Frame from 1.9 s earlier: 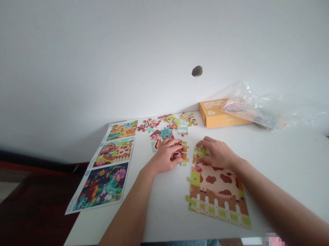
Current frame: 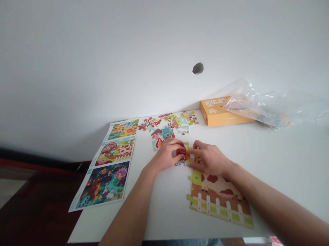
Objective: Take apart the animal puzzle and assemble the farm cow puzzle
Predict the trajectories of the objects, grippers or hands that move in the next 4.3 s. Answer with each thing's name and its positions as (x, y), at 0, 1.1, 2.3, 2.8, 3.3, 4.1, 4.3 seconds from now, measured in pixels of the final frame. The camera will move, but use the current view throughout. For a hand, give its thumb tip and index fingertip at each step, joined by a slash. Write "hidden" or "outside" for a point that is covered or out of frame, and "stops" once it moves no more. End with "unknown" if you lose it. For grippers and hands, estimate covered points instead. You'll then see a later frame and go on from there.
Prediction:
left hand: (183, 155)/(186, 152) (183, 152)/(188, 151) (182, 153)/(186, 149) (185, 166)/(189, 154) (187, 171)/(190, 155) (182, 154)/(187, 149) (181, 155)/(187, 148)
right hand: (190, 165)/(186, 153) (191, 166)/(188, 156) (200, 159)/(195, 148) stops

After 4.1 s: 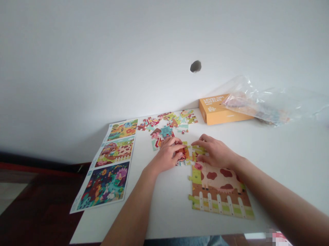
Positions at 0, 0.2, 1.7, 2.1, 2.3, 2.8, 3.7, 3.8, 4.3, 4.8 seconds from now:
puzzle piece with farmer's face: (182, 160) (182, 160) (183, 145) (184, 147) (184, 145) (179, 153) (180, 161) stops
puzzle piece with red barn roof: (182, 146) (182, 146) (174, 143) (176, 142) (177, 141) (179, 140) stops
left hand: (182, 153)/(187, 148) (181, 154)/(187, 147) (176, 144)/(179, 137) (181, 148)/(182, 147) (175, 141)/(177, 141) (180, 146)/(182, 145) (187, 170)/(189, 157) (187, 170)/(189, 157) (186, 168)/(189, 161) (187, 168)/(188, 159)
right hand: (200, 156)/(193, 146) (199, 156)/(193, 146) (193, 145)/(192, 148) (194, 143)/(193, 146) (195, 143)/(193, 144) (201, 153)/(198, 145) (194, 152)/(188, 145) stops

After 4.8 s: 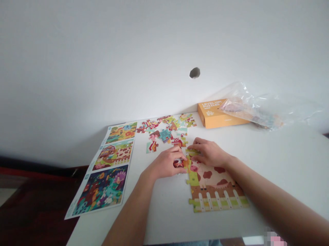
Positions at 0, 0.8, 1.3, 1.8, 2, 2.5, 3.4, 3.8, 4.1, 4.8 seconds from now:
puzzle piece with farmer's face: (179, 165) (179, 168) (179, 168) (179, 168) (179, 168) (179, 168) (180, 171) (181, 172) (181, 172) (178, 171)
puzzle piece with red barn roof: (178, 142) (179, 144) (178, 147) (178, 148) (179, 153) (180, 155) (181, 157) stops
left hand: (186, 171)/(187, 162) (176, 152)/(180, 142) (176, 150)/(178, 145) (176, 151)/(177, 144) (178, 156)/(181, 147) (181, 159)/(186, 155) (179, 159)/(186, 159) (181, 162)/(187, 159) (183, 167)/(188, 161) (181, 166)/(186, 161)

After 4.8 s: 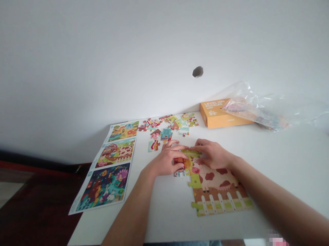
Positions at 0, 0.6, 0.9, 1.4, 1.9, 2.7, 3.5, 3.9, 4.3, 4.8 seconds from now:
left hand: (183, 165)/(188, 161) (180, 162)/(187, 160) (189, 169)/(196, 161) (187, 168)/(197, 161) (178, 149)/(183, 143) (181, 150)/(185, 149) (182, 149)/(183, 142) (182, 149)/(187, 140) (182, 148)/(184, 137) (184, 147)/(185, 138)
right hand: (199, 160)/(188, 150) (194, 150)/(189, 139) (191, 150)/(185, 138) (192, 148)/(187, 137) (192, 147)/(188, 136) (192, 149)/(187, 137) (191, 150)/(187, 141) (190, 151)/(185, 140) (196, 141)/(191, 132) (217, 128)/(209, 127)

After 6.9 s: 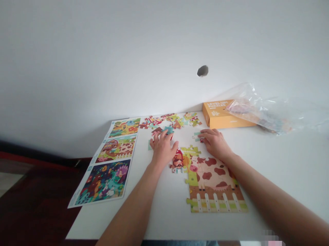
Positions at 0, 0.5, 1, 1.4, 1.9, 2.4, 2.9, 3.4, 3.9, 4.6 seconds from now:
puzzle piece with pink pig: (157, 131) (157, 131) (157, 131) (157, 131) (159, 132) (160, 135) (160, 135) (157, 132) (159, 130) (154, 155)
left hand: (177, 142)/(175, 135) (175, 143)/(174, 135) (180, 145)/(179, 138) (174, 142)/(174, 135) (164, 139)/(165, 133) (161, 137)/(160, 135) (161, 137)/(159, 130) (157, 133)/(154, 126) (156, 130)/(158, 130) (154, 155)/(150, 149)
right hand: (205, 139)/(199, 137) (201, 139)/(197, 138) (202, 138)/(201, 135) (202, 139)/(201, 137) (204, 138)/(202, 136) (204, 138)/(202, 136) (204, 138)/(202, 136) (200, 144)/(199, 139) (192, 169)/(186, 153) (193, 159)/(190, 153)

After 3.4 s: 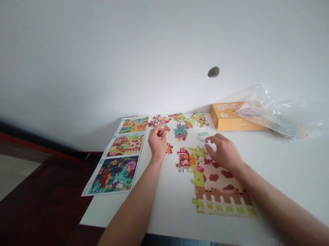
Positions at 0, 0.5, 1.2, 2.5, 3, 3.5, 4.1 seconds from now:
puzzle piece with pink pig: (164, 131) (167, 129) (161, 152) hidden hidden (167, 148) (167, 148)
teal puzzle piece: (180, 132) (180, 132) (180, 132) (179, 132) (177, 137) (164, 130) (164, 130)
left hand: (165, 131)/(162, 124) (164, 129)/(166, 129) (161, 153)/(158, 147) (179, 142)/(181, 137) (179, 142)/(178, 137) (160, 130)/(161, 131) (159, 136)/(160, 133)
right hand: (207, 145)/(206, 140) (198, 169)/(193, 153) (200, 160)/(196, 153) (199, 154)/(199, 155) stops

